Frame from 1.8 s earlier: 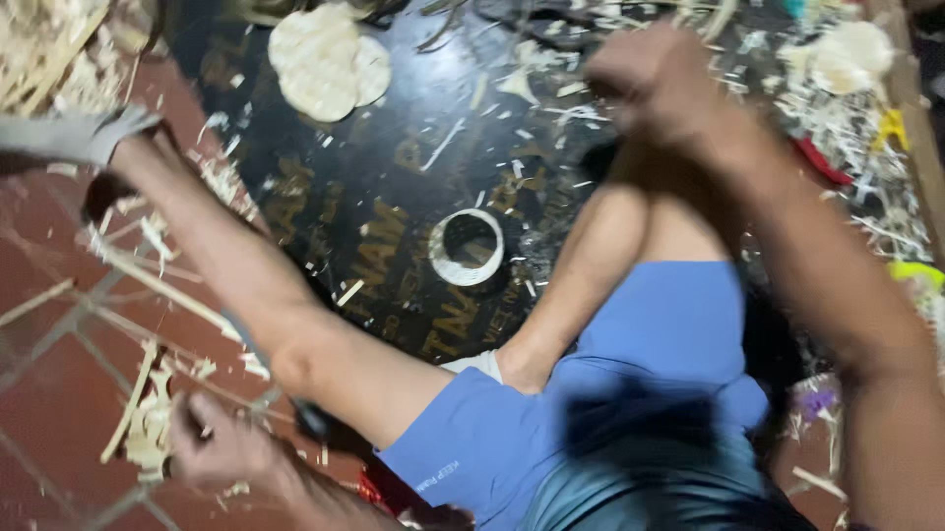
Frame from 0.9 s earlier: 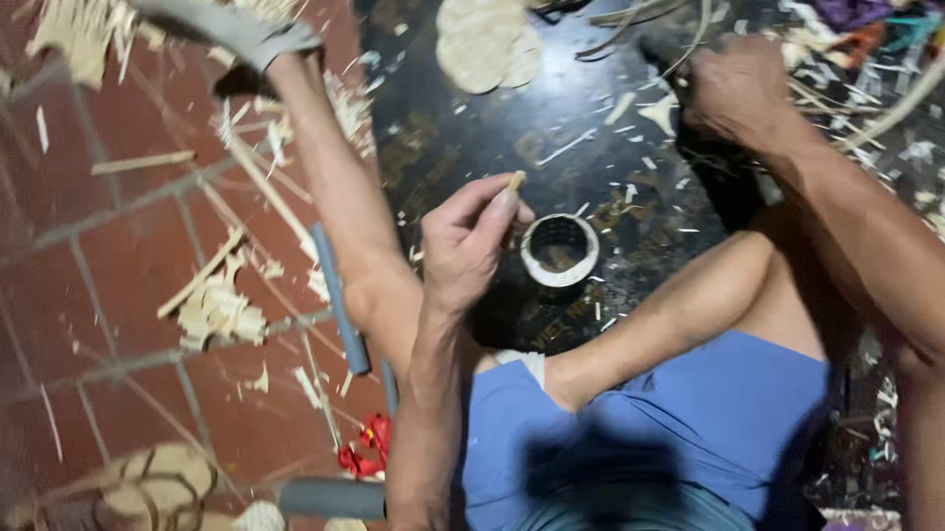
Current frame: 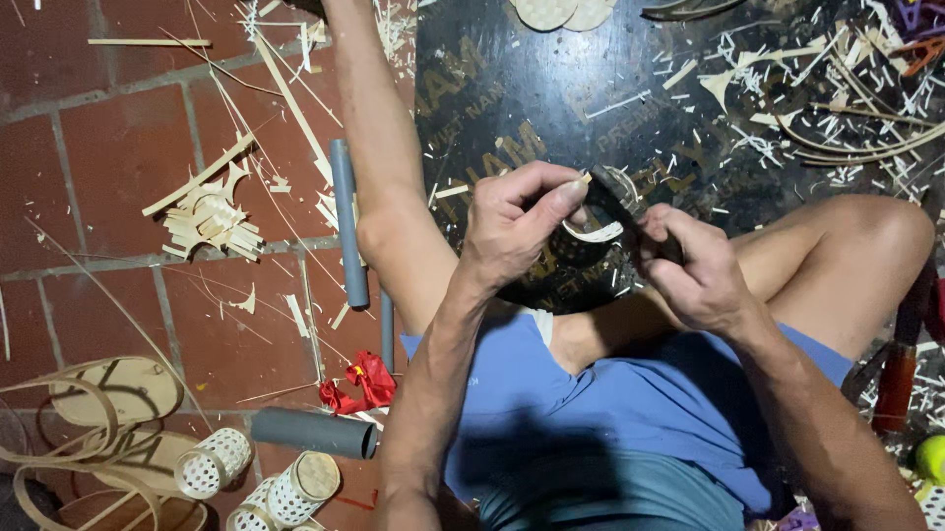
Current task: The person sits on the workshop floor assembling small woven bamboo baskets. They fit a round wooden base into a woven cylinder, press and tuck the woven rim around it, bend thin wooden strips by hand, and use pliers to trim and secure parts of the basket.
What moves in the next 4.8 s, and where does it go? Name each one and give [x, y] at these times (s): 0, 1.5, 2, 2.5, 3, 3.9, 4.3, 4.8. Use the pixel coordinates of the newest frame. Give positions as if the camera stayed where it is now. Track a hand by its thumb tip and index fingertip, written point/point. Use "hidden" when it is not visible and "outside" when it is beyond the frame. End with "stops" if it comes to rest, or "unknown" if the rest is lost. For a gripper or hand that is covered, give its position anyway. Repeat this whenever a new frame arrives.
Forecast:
dark metal pliers: [632, 224] [661, 236] [612, 250] [612, 261] [649, 219] [704, 155] stops
thin bamboo strip: [583, 180] [491, 186] [556, 218] [562, 230] [488, 196] [678, 216] [608, 189] [604, 180]
left hand: [573, 186]/[581, 182] [479, 191]/[441, 118] [546, 231]/[515, 166] [554, 243]/[525, 169] [484, 202]/[468, 162] [556, 265]/[563, 252] [598, 276]/[605, 266] [599, 261]/[608, 247]
right hand: [654, 256]/[648, 241] [680, 276]/[675, 250] [633, 282]/[632, 257] [640, 293]/[636, 282] [693, 205]/[692, 187] [787, 208]/[767, 200] [662, 274]/[639, 257] [642, 266]/[630, 251]

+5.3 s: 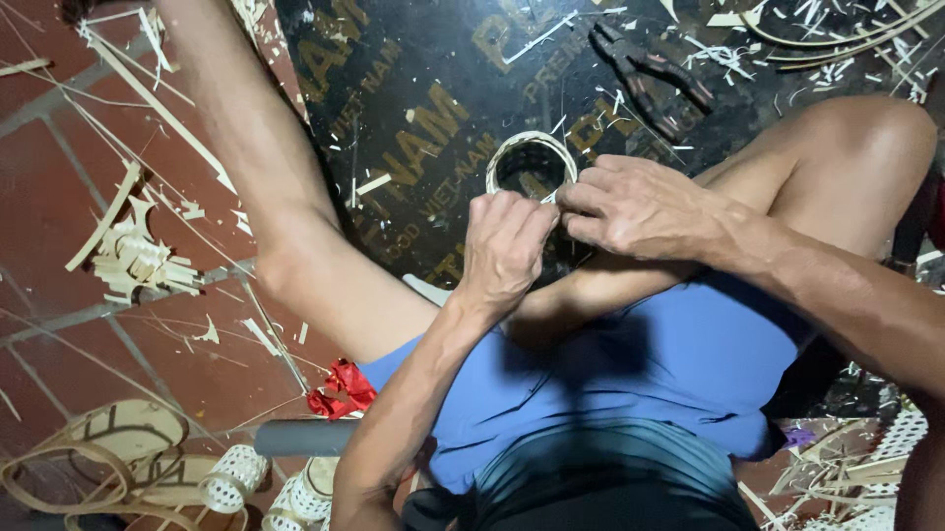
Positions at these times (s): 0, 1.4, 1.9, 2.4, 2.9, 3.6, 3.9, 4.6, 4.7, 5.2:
woven bamboo cylinder basket: [532, 168] [514, 174] [516, 170] [514, 172] [515, 170] [523, 178] [524, 177] [506, 171] [506, 168] [512, 184]
left hand: [545, 228]/[555, 209] [512, 244]/[513, 238] [513, 248]/[519, 233] [514, 258]/[522, 229] [513, 265]/[527, 220] [510, 235]/[535, 219] [511, 231]/[535, 219] [495, 204]/[505, 193] [495, 199]/[505, 188] [503, 240]/[525, 225]
right hand: [594, 234]/[583, 219] [549, 216]/[542, 203] [564, 211]/[553, 207] [573, 209]/[551, 201] [573, 204]/[564, 193] [570, 177]/[572, 147] [559, 202]/[561, 144] [508, 128]/[513, 106] [511, 120]/[519, 103] [555, 231]/[534, 215]

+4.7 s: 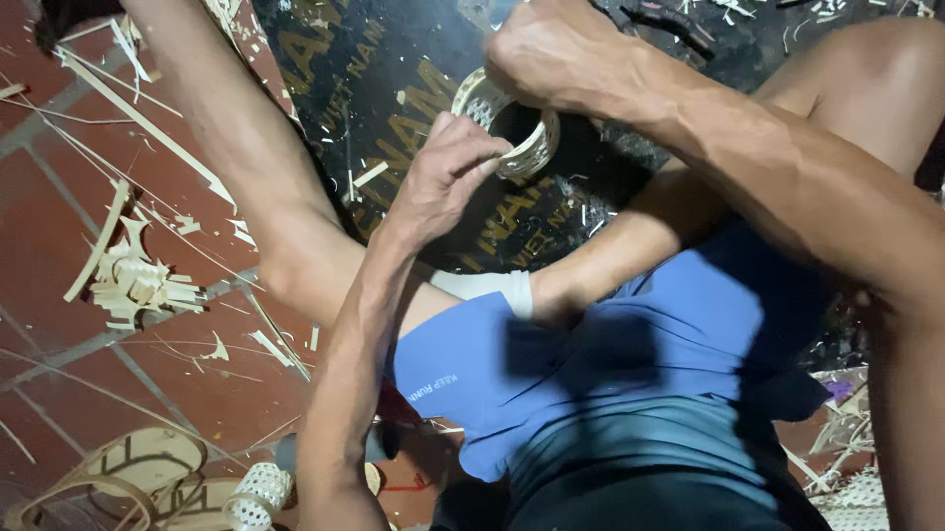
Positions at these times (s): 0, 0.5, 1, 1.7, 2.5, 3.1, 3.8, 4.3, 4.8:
woven bamboo cylinder basket: [506, 124] [520, 143] [519, 144] [514, 143] [516, 131] stops
left hand: [497, 164]/[507, 149] [510, 206]/[532, 187] [524, 197]/[515, 194] [512, 205]/[516, 185] [508, 183]/[508, 170] [511, 184]/[511, 164] [500, 196]/[508, 171] stops
right hand: [504, 79]/[510, 60] [563, 190]/[540, 176] [558, 184]/[572, 174] [556, 177]/[566, 164] [551, 168]/[578, 158] [552, 168]/[570, 155] [564, 175]/[539, 162] [561, 175]/[548, 165] [558, 185]/[561, 178]

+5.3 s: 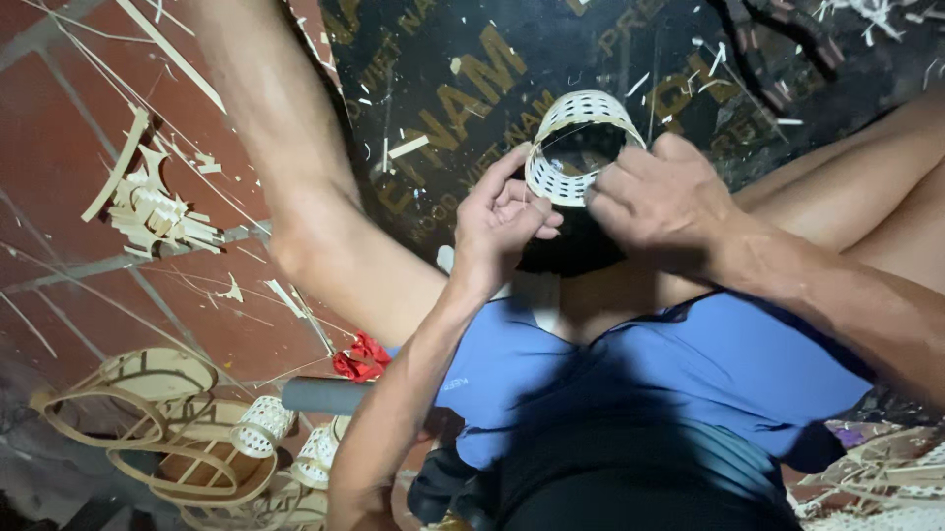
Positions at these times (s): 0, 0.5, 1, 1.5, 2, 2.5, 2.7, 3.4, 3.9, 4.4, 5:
woven bamboo cylinder basket: [582, 146] [574, 162] [578, 164] [587, 167] [572, 153] [547, 194] [582, 198] [585, 202] stops
left hand: [541, 203]/[526, 149] [530, 206]/[524, 153] [534, 198]/[531, 146] [539, 194]/[550, 139] [528, 191]/[533, 138] [508, 186]/[513, 146] [550, 168]/[551, 141] [574, 177]/[573, 148] [572, 177]/[575, 151] [575, 176]/[575, 152] [568, 167]/[573, 149]
right hand: [611, 212]/[609, 206] [578, 267]/[583, 230] [587, 237]/[592, 230] [582, 243]/[581, 227] [591, 254]/[595, 226] [607, 199]/[614, 167] [594, 168]/[588, 141] [592, 162]/[583, 150] stops

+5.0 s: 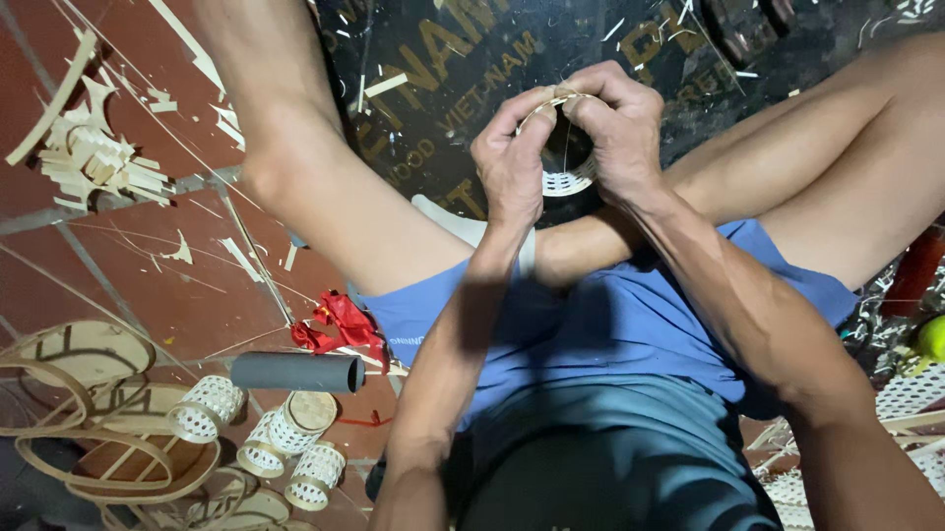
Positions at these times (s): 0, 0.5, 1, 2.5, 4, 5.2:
woven bamboo cylinder basket: [565, 148] [567, 151] [582, 166] [549, 144] [568, 150] [556, 161]
left hand: [546, 113]/[551, 96] [544, 117]/[544, 97] [557, 100]/[554, 96] [527, 137]/[515, 104] [538, 110]/[538, 110] [521, 188]/[514, 148]
right hand: [576, 107]/[565, 101] [581, 110]/[584, 91] [586, 107]/[585, 90] [575, 154]/[597, 125] [579, 116]/[590, 102] [592, 169]/[596, 131]

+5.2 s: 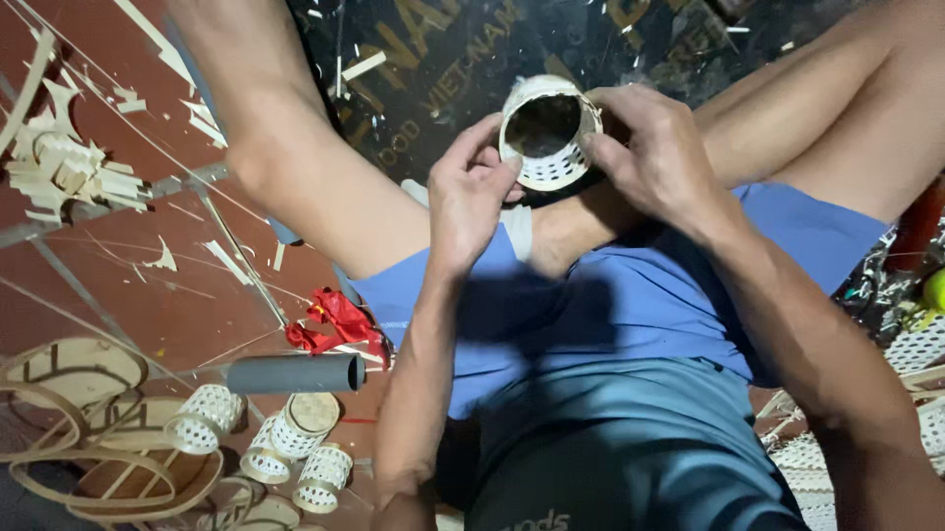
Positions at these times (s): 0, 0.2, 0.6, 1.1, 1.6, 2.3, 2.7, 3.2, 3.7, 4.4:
woven bamboo cylinder basket: [549, 133] [547, 121] [551, 116] [543, 121] [550, 98] [567, 111] [582, 111] [568, 102] [544, 96] [583, 180]
left hand: [515, 165]/[505, 123] [505, 165]/[492, 122] [513, 177]/[488, 117] [512, 149]/[501, 96] [506, 83]/[508, 53] [544, 81]/[543, 60] [548, 80]/[550, 60] [525, 64]/[527, 56] [512, 81]/[503, 63] [560, 145]/[557, 136]
right hand: [587, 138]/[590, 98] [591, 161]/[593, 113] [594, 163]/[604, 111] [589, 109]/[593, 87] [582, 78]/[586, 34] [571, 72]/[554, 53] [582, 68]/[579, 47] [537, 56]/[539, 49] outside [577, 147]/[588, 127]

